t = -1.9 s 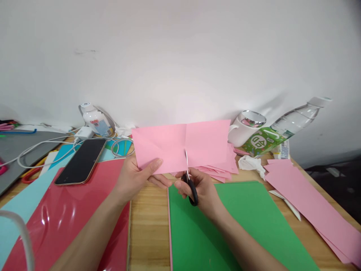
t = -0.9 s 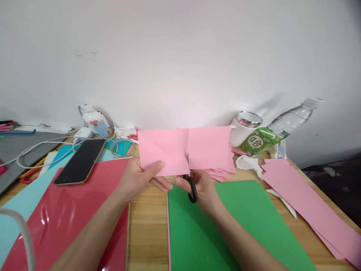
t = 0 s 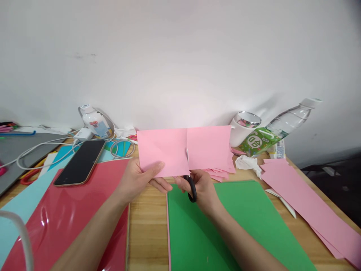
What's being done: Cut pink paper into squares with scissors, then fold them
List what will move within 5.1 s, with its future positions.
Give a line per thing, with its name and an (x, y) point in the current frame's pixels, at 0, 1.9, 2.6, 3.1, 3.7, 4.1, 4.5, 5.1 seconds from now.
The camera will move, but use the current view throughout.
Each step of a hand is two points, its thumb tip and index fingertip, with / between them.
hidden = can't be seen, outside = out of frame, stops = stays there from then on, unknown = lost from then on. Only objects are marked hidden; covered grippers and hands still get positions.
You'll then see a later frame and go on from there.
black-handled scissors: (190, 180) (190, 190) (211, 164) (216, 159) (220, 157) (188, 180) (187, 182) (194, 172)
pink paper sheet: (178, 151) (161, 202) (176, 172) (173, 154) (171, 149) (164, 141) (169, 142) (166, 139)
right hand: (173, 181)/(180, 182) (183, 208)/(191, 199) (206, 158)/(192, 158) (198, 160)/(200, 150) (205, 154)/(210, 148) (177, 189)/(174, 174) (175, 190)/(171, 176) (179, 174)/(184, 167)

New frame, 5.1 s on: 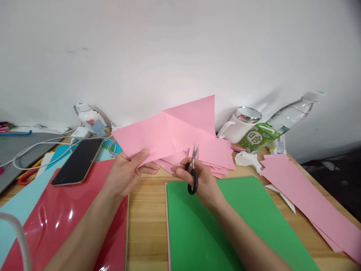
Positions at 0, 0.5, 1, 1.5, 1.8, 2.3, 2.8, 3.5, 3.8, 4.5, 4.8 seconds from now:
black-handled scissors: (193, 170) (203, 167) (198, 166) (185, 180) stops
pink paper sheet: (164, 137) (186, 157) (165, 131) (166, 141) (166, 142) (166, 142) (166, 142) (165, 141) (165, 141) (164, 140) (155, 143)
left hand: (153, 153)/(152, 151) (175, 166)/(179, 170) (156, 153)/(153, 152) (154, 158)/(154, 164) (156, 158)/(154, 165) (155, 159)/(154, 167) (154, 159)/(153, 168) stops
right hand: (177, 172)/(182, 165) (189, 162)/(196, 165) (184, 164)/(188, 158) (170, 187)/(170, 174) (170, 187)/(169, 172) (170, 187)/(169, 171) (170, 189)/(168, 171) (169, 187)/(168, 173) (169, 187)/(169, 175) stops

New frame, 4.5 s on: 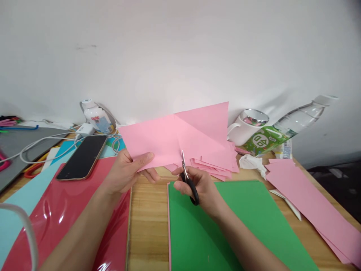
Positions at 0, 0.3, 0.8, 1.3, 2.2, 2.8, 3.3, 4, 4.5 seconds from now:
pink paper sheet: (169, 139) (160, 141) (162, 143) (162, 144) (164, 148) stops
left hand: (157, 157)/(156, 167) (157, 157)/(156, 166) (158, 159)/(158, 165) (157, 159)/(157, 166) (161, 161)/(158, 167) (160, 161)/(158, 167) (159, 161)/(158, 166) (162, 163)/(161, 160) (162, 162)/(161, 161)

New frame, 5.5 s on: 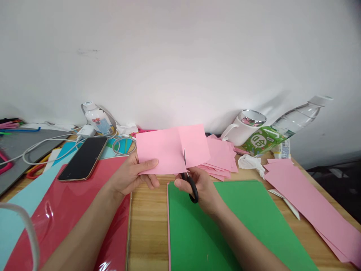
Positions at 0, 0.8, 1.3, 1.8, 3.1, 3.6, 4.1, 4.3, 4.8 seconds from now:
pink paper sheet: (168, 151) (168, 150) (167, 150) (169, 154) (161, 153) stops
left hand: (162, 163)/(161, 161) (161, 164)/(161, 163) (161, 164)/(161, 164) (163, 167)/(166, 169) (161, 164)/(160, 168) (161, 165)/(160, 170) (160, 165)/(161, 170) (159, 165)/(159, 171) (160, 166)/(159, 172)

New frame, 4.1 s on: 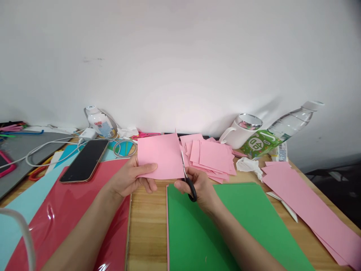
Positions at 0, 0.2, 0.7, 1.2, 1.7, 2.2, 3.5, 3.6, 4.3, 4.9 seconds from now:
black-handled scissors: (187, 178) (187, 178) (187, 178) (187, 177) (186, 183) (198, 181) (209, 163) (207, 164) (213, 159) (218, 158)
pink paper sheet: (160, 157) (160, 157) (160, 156) (161, 156) (157, 150) (168, 171) (152, 162) (152, 161) (151, 158) (150, 156)
pink paper square: hidden hidden hidden hidden hidden hidden (185, 174) (183, 174) (186, 161) (188, 162)
left hand: (160, 168)/(160, 173) (159, 168)/(159, 173) (159, 168)/(158, 175) (160, 168)/(159, 171) (161, 160)/(163, 156) (127, 177)/(162, 163) (148, 150)/(146, 147) (148, 149)/(145, 147) unknown
right hand: (172, 188)/(177, 178) (172, 187)/(178, 179) (171, 186)/(179, 179) (172, 186)/(179, 181) (173, 190)/(173, 175) (182, 183)/(183, 179) (195, 168)/(196, 157) (194, 170)/(195, 157) (199, 159)/(202, 155) (203, 158)/(208, 152)

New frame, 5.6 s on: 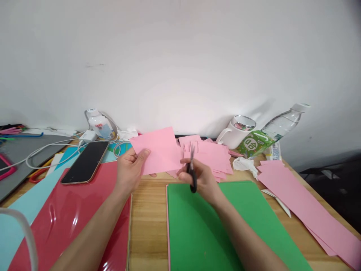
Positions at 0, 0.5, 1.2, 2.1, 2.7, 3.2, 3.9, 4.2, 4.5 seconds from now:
black-handled scissors: (192, 170) (185, 179) (187, 178) (234, 153) (194, 169) (194, 169) (201, 163) (216, 158) (216, 158)
pink paper sheet: (157, 151) (163, 158) (166, 160) (210, 151) (214, 155) (214, 155) (214, 155) hidden hidden
creased pink paper piece: hidden hidden hidden (172, 156) (172, 156) (172, 155) (159, 134) (185, 153) (180, 159)
left hand: (150, 150)/(151, 148) (156, 154)/(155, 151) (159, 155)/(158, 150) (164, 168)/(165, 159) (160, 166)/(161, 155) (165, 165)/(166, 157) (147, 151)/(152, 149) (158, 166)/(168, 162) (158, 161)/(161, 154)
right hand: (182, 172)/(184, 163) (170, 191)/(175, 183) (169, 188)/(177, 182) (228, 155)/(229, 150) (202, 175)/(191, 168) (202, 175)/(192, 167) (190, 164)/(192, 158) (211, 151)/(202, 151) (209, 150)/(207, 149)

